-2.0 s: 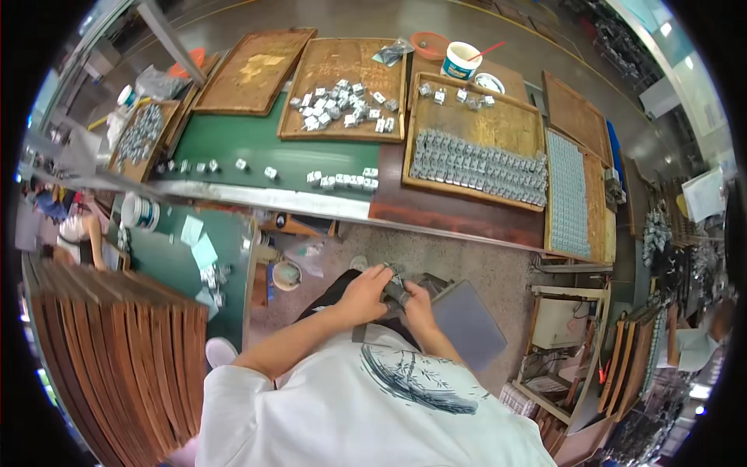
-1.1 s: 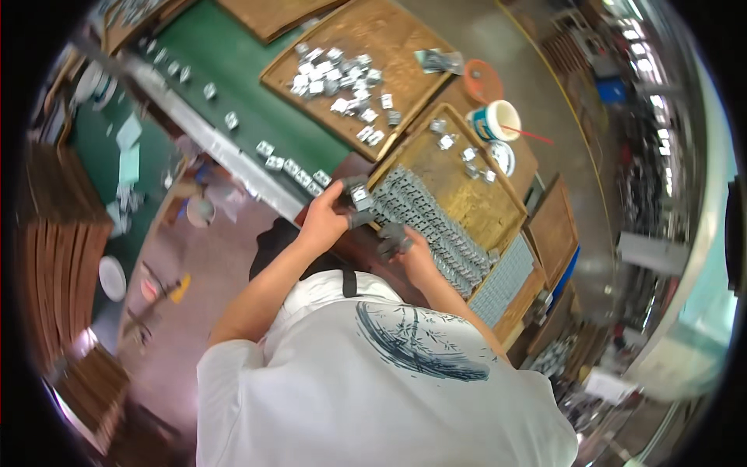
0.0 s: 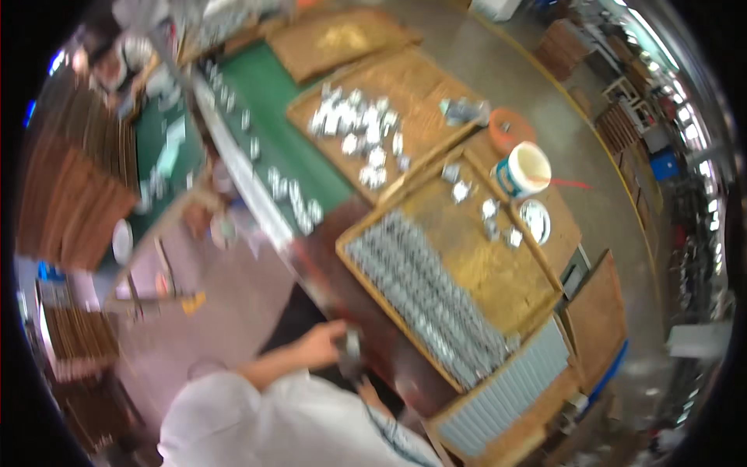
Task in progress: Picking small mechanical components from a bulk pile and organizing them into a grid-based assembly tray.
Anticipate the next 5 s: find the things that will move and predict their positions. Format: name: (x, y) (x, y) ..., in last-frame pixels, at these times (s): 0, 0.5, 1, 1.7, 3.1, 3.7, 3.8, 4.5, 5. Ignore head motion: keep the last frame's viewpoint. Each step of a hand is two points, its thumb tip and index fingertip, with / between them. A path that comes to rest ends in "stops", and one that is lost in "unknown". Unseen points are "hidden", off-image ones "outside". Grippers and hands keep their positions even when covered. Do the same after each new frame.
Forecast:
small metal switch component: (351, 346) (344, 350) (338, 330) (426, 326) (502, 318) hidden hidden hidden hidden
bunch of small metal components: (295, 201) (295, 201) (295, 201) (295, 201) (295, 201) (295, 201) (303, 206) (359, 140) hidden
gray plastic cover: hidden hidden hidden hidden hidden (570, 373) (555, 373) (505, 370) (483, 366)
left hand: (354, 356)/(361, 335) (340, 361)/(353, 340) (337, 346)/(347, 319) (417, 340)/(444, 317) (492, 319)/(504, 308) (320, 224)/(319, 195) (307, 221)/(303, 189) (362, 151)/(360, 132) (380, 159)/(386, 146)
right hand: (349, 359)/(351, 352) (346, 257)/(346, 248) (355, 276)/(355, 264) (387, 391)/(390, 383) (564, 348)/(564, 355) (575, 375)/(578, 367) (559, 374)/(564, 364) (506, 369)/(515, 357) (489, 364)/(495, 352)

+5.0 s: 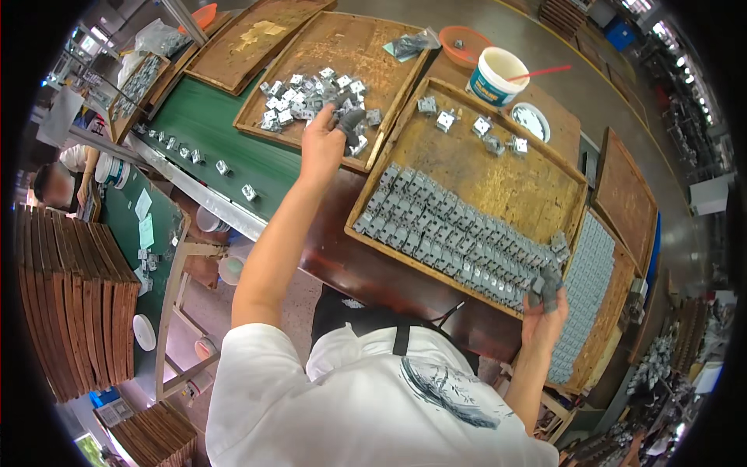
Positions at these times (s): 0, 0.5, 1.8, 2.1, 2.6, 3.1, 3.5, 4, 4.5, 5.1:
small metal switch component: (347, 121) (414, 220) (449, 283) (464, 300) (461, 273) (502, 239) (527, 217) (537, 231) hidden hidden
small metal switch component: (249, 193) (249, 193) (249, 193) (249, 193) (249, 193) (249, 193) (249, 193) (249, 193) (249, 193) (285, 199)
gray plastic cover: (544, 286) (495, 275) (464, 292) hidden hidden hidden hidden hidden hidden hidden
left hand: (350, 120)/(350, 105) (408, 231)/(418, 201) (447, 296)/(461, 274) (450, 306)/(454, 292) (441, 299)/(445, 271) (458, 329)/(467, 307) (521, 228)/(535, 203) (531, 235)/(538, 228) (518, 252)/(537, 234) (285, 205)/(281, 194)
right hand: (549, 281)/(549, 267) (498, 277)/(501, 255) (464, 306)/(472, 294) (477, 312)/(484, 302) (458, 289)/(469, 284) (460, 311)/(463, 304) (562, 301)/(558, 299) (609, 274)/(609, 272) (619, 263)/(623, 257) (587, 262)/(591, 250)

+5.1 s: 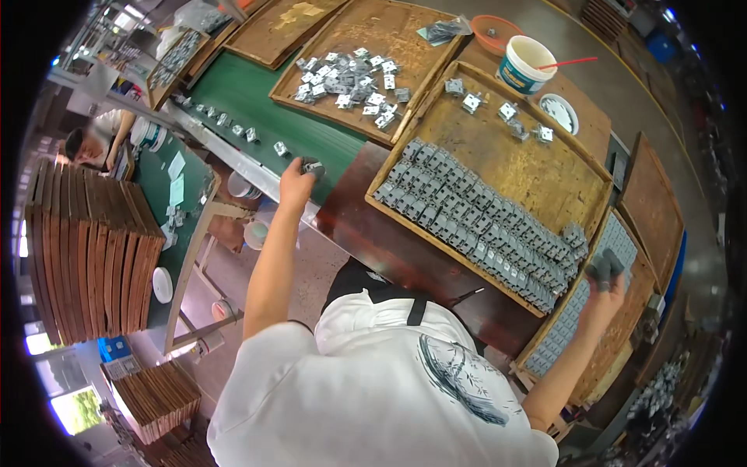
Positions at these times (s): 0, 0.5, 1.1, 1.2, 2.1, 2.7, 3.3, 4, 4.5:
small metal switch component: (312, 168) (444, 224) (477, 248) (496, 246) (555, 271) (556, 209) (569, 212) (555, 256) (554, 214)
gray plastic cover: (603, 269) (482, 244) (494, 253) hidden hidden hidden hidden hidden hidden
left hand: (312, 175)/(309, 165) (441, 242)/(451, 208) (452, 271)/(468, 242) (473, 280)/(487, 245) (536, 290)/(551, 262) (543, 209)/(554, 202) (550, 223)/(567, 204) (532, 270)/(560, 239) (537, 222)/(554, 204)
right hand: (604, 263)/(609, 250) (476, 254)/(490, 235) (495, 267)/(500, 254) (498, 261)/(508, 254) (553, 286)/(549, 278) (629, 301)/(627, 298) (629, 262)/(627, 254) (530, 263)/(541, 265) (592, 288)/(583, 286)

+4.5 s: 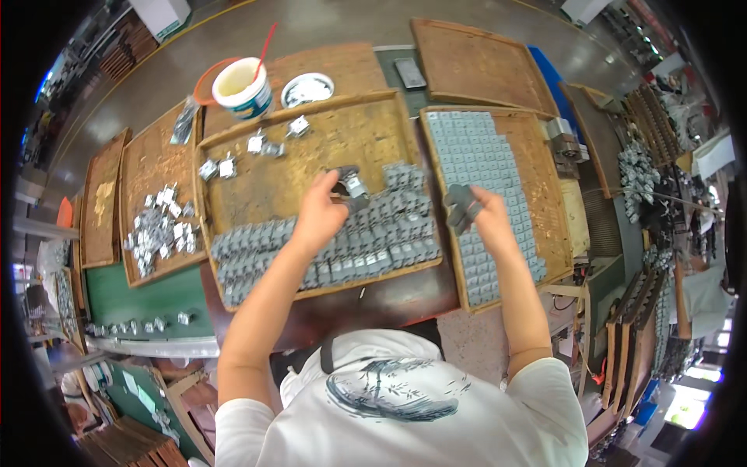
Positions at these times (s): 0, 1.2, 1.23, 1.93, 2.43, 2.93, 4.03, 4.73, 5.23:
gray plastic cover: hidden hidden hidden hidden (481, 148) (477, 194) (469, 196) (458, 197) (458, 199)
left hand: (351, 202)/(352, 173) (184, 322)/(166, 312) (186, 323)/(168, 312) (242, 240)/(237, 213) (309, 100)/(310, 90) (288, 97)/(295, 95) (292, 103)/(295, 96) (292, 97)/(298, 95) (295, 101)/(301, 99)
right hand: (457, 199)/(447, 205) (521, 124)/(513, 115) (516, 124)/(508, 117) (443, 130)/(458, 121) (483, 143)/(478, 134) (488, 191)/(480, 181) (484, 192)/(473, 183) (471, 192)/(463, 184) (473, 193)/(462, 186)

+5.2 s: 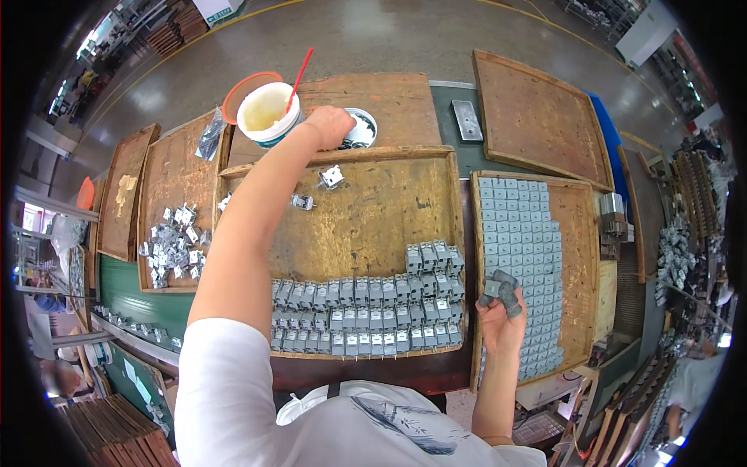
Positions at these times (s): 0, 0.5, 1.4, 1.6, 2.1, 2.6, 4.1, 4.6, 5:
gray plastic cover: (494, 288) (466, 309) (368, 396) (357, 401) (349, 393) (357, 395) (356, 398) (349, 392) (329, 380)
left hand: (335, 134)/(342, 131) (375, 206)/(376, 200) (332, 401)/(333, 397) (325, 408)/(325, 402) (310, 405)/(308, 397) (317, 402)/(321, 398) (334, 399)/(329, 395) (334, 401)/(332, 392) (315, 386)/(312, 374)
right hand: (511, 286)/(502, 274) (476, 299)/(466, 286) (354, 395)/(346, 387) (342, 400)/(337, 391) (341, 406)/(337, 374) (353, 395)/(351, 372) (361, 402)/(362, 393) (362, 390)/(343, 377) (342, 381)/(331, 377)

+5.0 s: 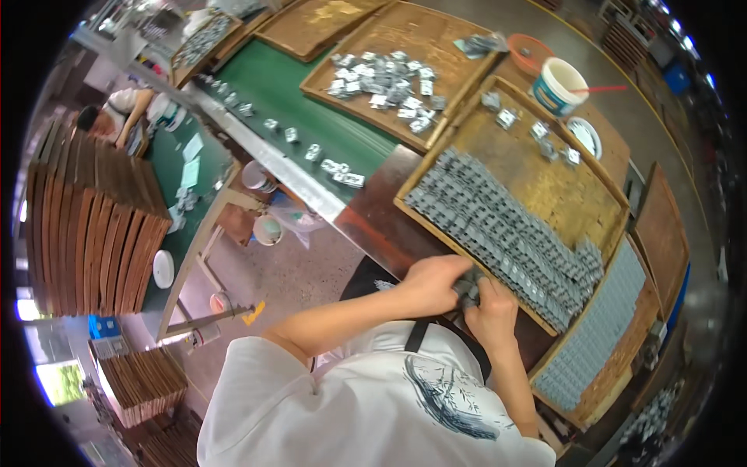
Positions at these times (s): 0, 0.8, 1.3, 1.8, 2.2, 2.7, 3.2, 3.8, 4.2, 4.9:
small metal switch component: (329, 167) (333, 168) (347, 141) (520, 270) (526, 283) (535, 296) (577, 242) (570, 234) hidden hidden
small metal switch component: (355, 180) (355, 180) (355, 180) (355, 180) (355, 180) (355, 180) (355, 180) (355, 180) (355, 180) (464, 180)
gray plastic cover: (470, 290) (502, 284) (513, 275) (518, 287) (520, 289) hidden hidden hidden hidden hidden
gray plastic cover: hidden hidden hidden hidden hidden hidden hidden hidden (638, 312) (561, 278)
left hand: (452, 287)/(461, 274) (331, 169)/(318, 157) (335, 144)/(340, 130) (496, 280)/(512, 256) (491, 288)/(523, 267) (513, 316)/(547, 274) (553, 248)/(573, 229) (548, 240)/(563, 221) (410, 161)/(414, 139) (452, 181)/(457, 173)
right hand: (477, 298)/(478, 287) (487, 286)/(497, 270) (497, 279)/(512, 271) (507, 297)/(523, 288) (516, 301)/(527, 289) (508, 307)/(521, 297) (577, 308)/(574, 307) (623, 303)/(624, 305) (641, 306)/(643, 304) (562, 276)/(567, 260)

